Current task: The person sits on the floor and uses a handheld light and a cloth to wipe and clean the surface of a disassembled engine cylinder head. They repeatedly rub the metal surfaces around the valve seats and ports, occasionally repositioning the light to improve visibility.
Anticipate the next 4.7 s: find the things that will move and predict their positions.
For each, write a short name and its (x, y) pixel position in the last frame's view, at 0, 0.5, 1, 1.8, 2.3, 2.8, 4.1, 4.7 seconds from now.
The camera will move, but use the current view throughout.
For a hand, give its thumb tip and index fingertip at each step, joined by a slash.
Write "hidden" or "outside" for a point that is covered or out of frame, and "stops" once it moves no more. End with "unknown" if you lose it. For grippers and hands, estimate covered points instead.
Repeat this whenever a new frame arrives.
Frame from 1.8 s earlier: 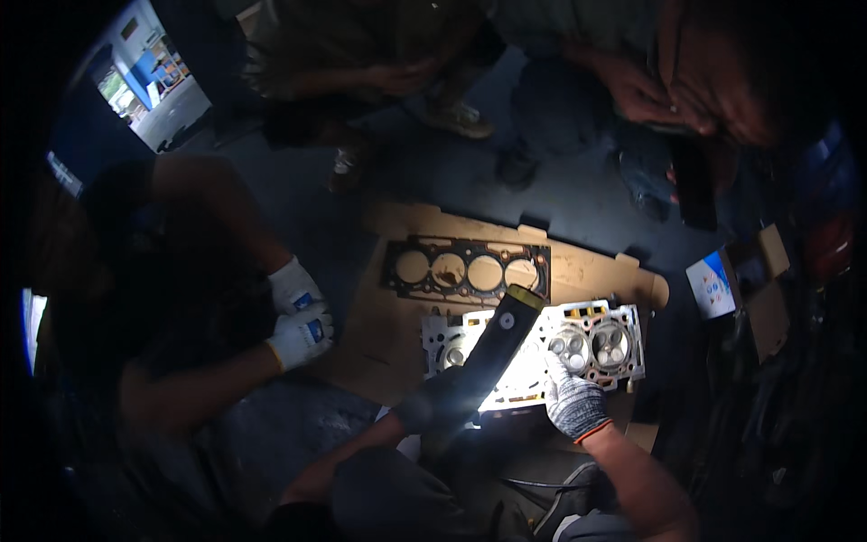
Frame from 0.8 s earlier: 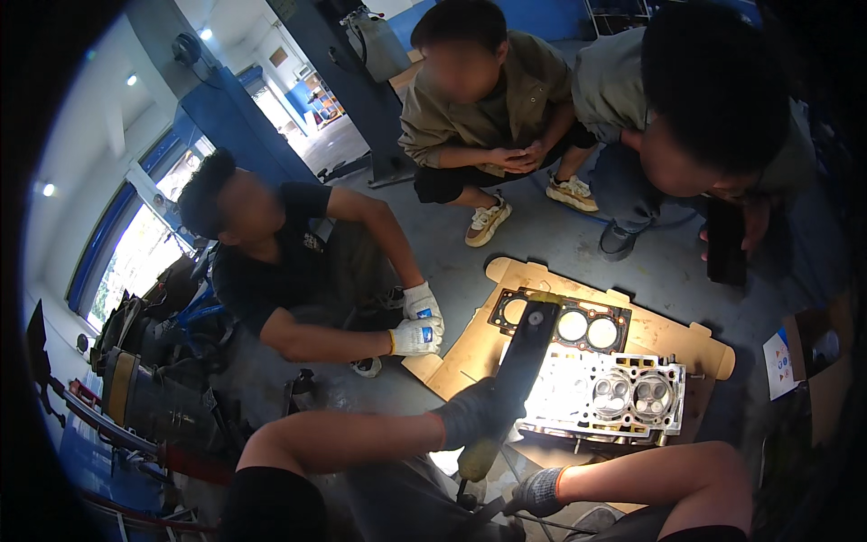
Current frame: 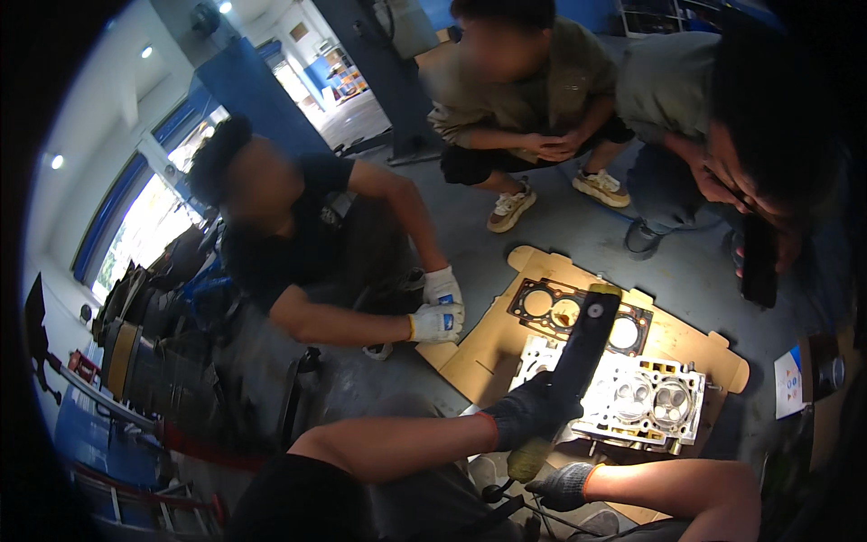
black and yellow handheld work light: (574, 373) (572, 374) (544, 407) (541, 443) (536, 449) (539, 448) (536, 434) (534, 434)
left hand: (575, 414)/(566, 389) (577, 421)/(570, 396) (544, 461)/(550, 433) (538, 510)/(537, 481) (537, 513)/(535, 483) (542, 507)/(541, 481) (543, 498)/(542, 467) (540, 498)/(542, 465)
right hand: (546, 501)/(530, 488) (549, 498)/(545, 486) (617, 453)/(614, 449) (625, 419)/(617, 400) (622, 405)/(617, 392) (615, 407)/(614, 396) (604, 404)/(599, 387) (602, 410)/(595, 393)

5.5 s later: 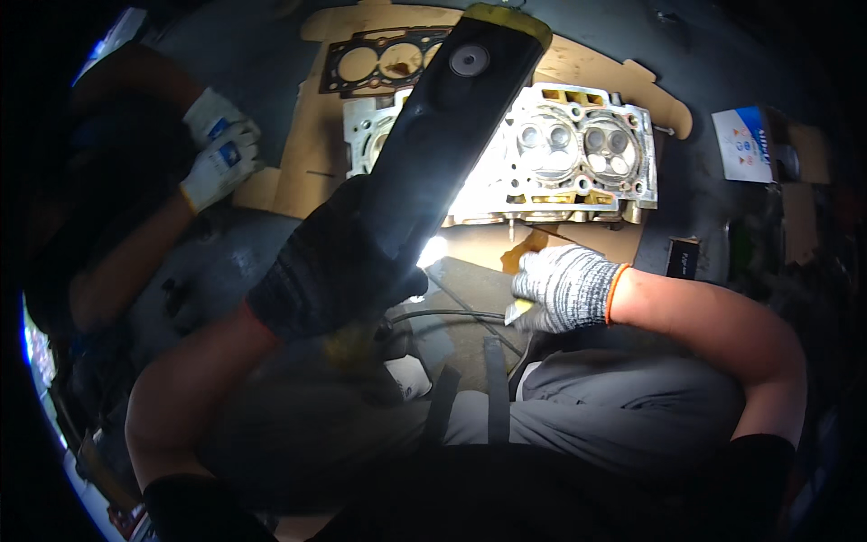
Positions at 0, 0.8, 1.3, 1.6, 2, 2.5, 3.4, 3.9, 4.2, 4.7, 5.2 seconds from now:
black and yellow handheld work light: (420, 176) (451, 181) (434, 161) (438, 151) (440, 156) (436, 157) stops
small yellowish cleaning cloth: (518, 310) (532, 211) hidden hidden hidden hidden hidden hidden hidden hidden hidden
left hand: (402, 256)/(423, 211) (415, 260)/(438, 213) (411, 246)/(429, 210) (419, 236)/(435, 190) (418, 239)/(432, 200) stops
right hand: (524, 317)/(530, 295) (520, 247)/(525, 215) (516, 227)/(520, 205) (523, 216)/(526, 194) (523, 207)/(528, 184) (520, 204)/(528, 184) (522, 155)/(537, 122) (513, 159)/(533, 120) (529, 172)/(540, 139) (528, 154)/(533, 126) (567, 156)/(563, 128)

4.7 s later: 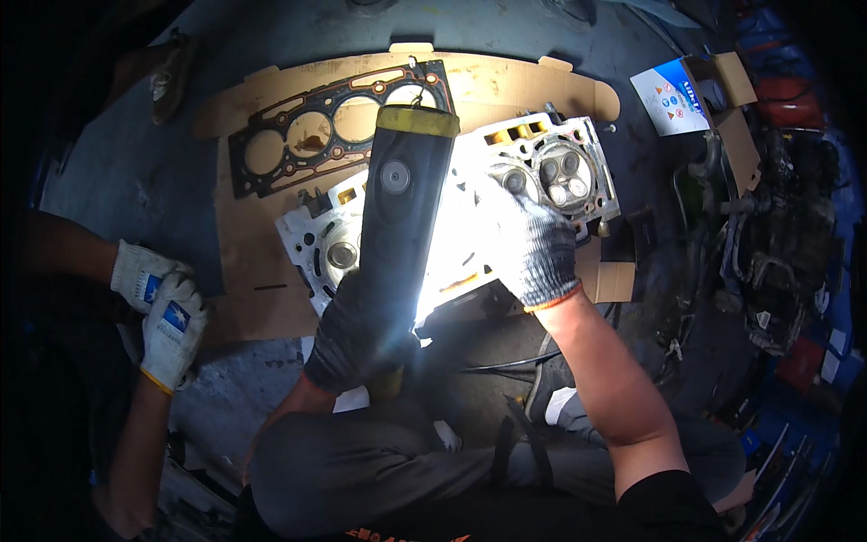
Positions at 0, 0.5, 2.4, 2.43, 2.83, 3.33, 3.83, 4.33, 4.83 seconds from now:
left hand: (409, 337)/(405, 298) (405, 336)/(403, 295) (415, 327)/(405, 289) (413, 327)/(405, 290) (400, 313)/(398, 282) (407, 313)/(406, 284) stops
right hand: (487, 211)/(482, 177) (525, 197)/(511, 166) (518, 147)/(511, 127) (512, 149)/(504, 128) (531, 139)/(510, 100) (549, 177)/(534, 160) (532, 170)/(529, 161) (529, 163)/(527, 145) (521, 158)/(522, 146)

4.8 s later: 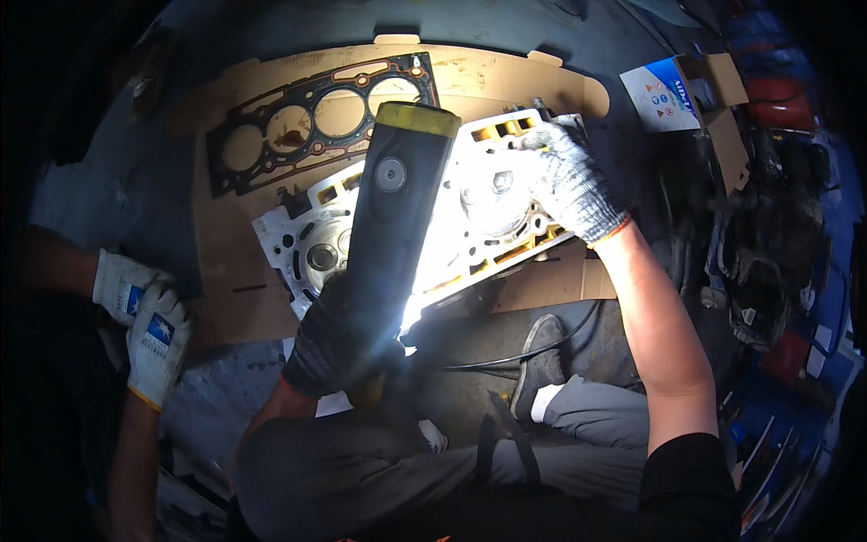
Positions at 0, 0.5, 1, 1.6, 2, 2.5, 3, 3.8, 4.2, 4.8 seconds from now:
black and yellow handheld work light: (383, 249) (384, 247) (382, 246) (363, 222) (361, 217) (325, 267) (354, 431) (369, 344) (389, 335) (387, 333)
small yellowish cleaning cloth: hidden hidden hidden hidden hidden hidden (503, 137) (448, 71) (437, 119) (477, 130)
left hand: (394, 324)/(393, 297) (397, 332)/(395, 299) (393, 326)/(395, 287) (393, 297)/(389, 261) (390, 295)/(388, 274) (355, 345)/(342, 323) (449, 494)/(430, 478) (444, 410)/(408, 380) (467, 413)/(429, 369) (465, 417)/(432, 394)
right hand: (508, 157)/(509, 144) (511, 163)/(507, 133) (505, 158)/(502, 133) (490, 229)/(459, 208) (416, 444)/(277, 407) (497, 281)/(488, 270) (454, 116)/(446, 127) (433, 75)/(424, 85) (434, 134)/(429, 126) (495, 148)/(476, 124)

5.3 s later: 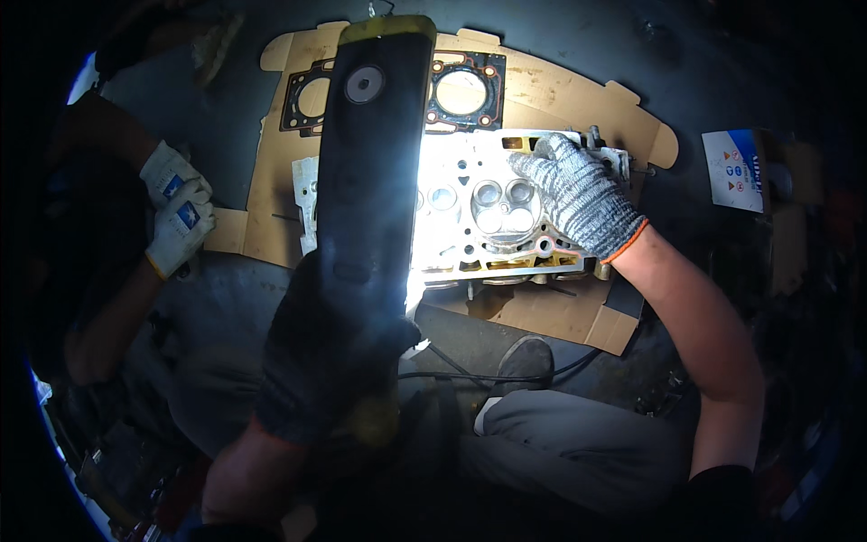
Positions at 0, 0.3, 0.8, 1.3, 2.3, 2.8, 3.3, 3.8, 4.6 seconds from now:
black and yellow handheld work light: (368, 217) (388, 212) (383, 214) (382, 216) (416, 237) (410, 235) (407, 229) (416, 233) (419, 233)
left hand: (403, 335)/(386, 286) (407, 345)/(400, 294) (408, 354)/(397, 285) (406, 345)/(403, 287) (425, 373)/(431, 314) (426, 369)/(430, 305) (423, 358)/(428, 301) (419, 350)/(426, 304) (426, 366)/(432, 309)
right hand: (538, 179)/(526, 160) (539, 183)/(526, 165) (531, 178)/(525, 161) (530, 183)/(514, 155) (561, 202)/(546, 175) (554, 196)/(549, 168) (541, 194)/(531, 157) (548, 174)/(545, 142) (544, 178)/(538, 151)

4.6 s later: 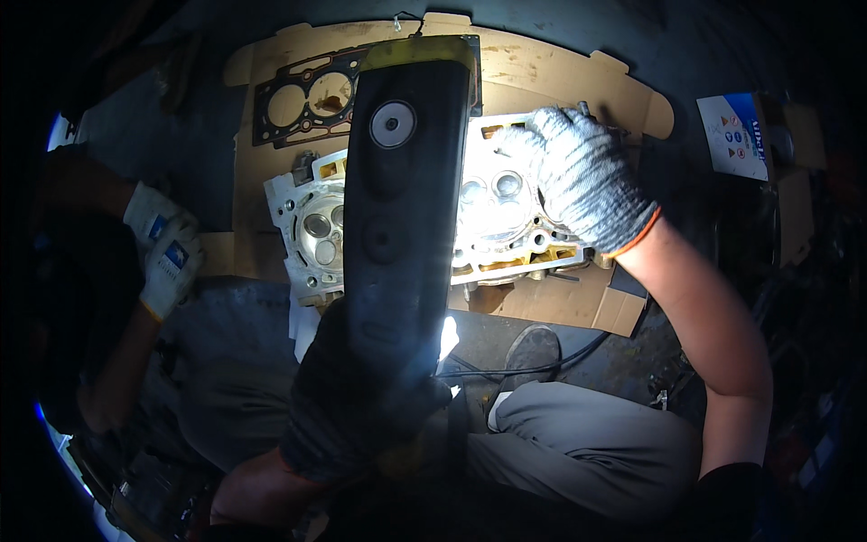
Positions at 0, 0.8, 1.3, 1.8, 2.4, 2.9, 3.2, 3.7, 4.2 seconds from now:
black and yellow handheld work light: (401, 247) (383, 240) (377, 234) (369, 235) (363, 238) (375, 240) (375, 240) (373, 238) (398, 260)
left hand: (424, 383)/(424, 325) (425, 385)/(415, 317) (415, 386)/(411, 323) (409, 376)/(407, 319) (401, 372)/(402, 316) (410, 368)/(414, 318) (410, 362)/(411, 313) (413, 358)/(407, 315) (420, 373)/(416, 326)
right hand: (532, 165)/(522, 136) (545, 182)/(527, 140) (538, 173)/(514, 142) (531, 173)/(516, 151) (529, 175)/(512, 143) (541, 177)/(513, 136) (537, 178)/(510, 137) (512, 172)/(508, 132) (543, 172)/(539, 137)

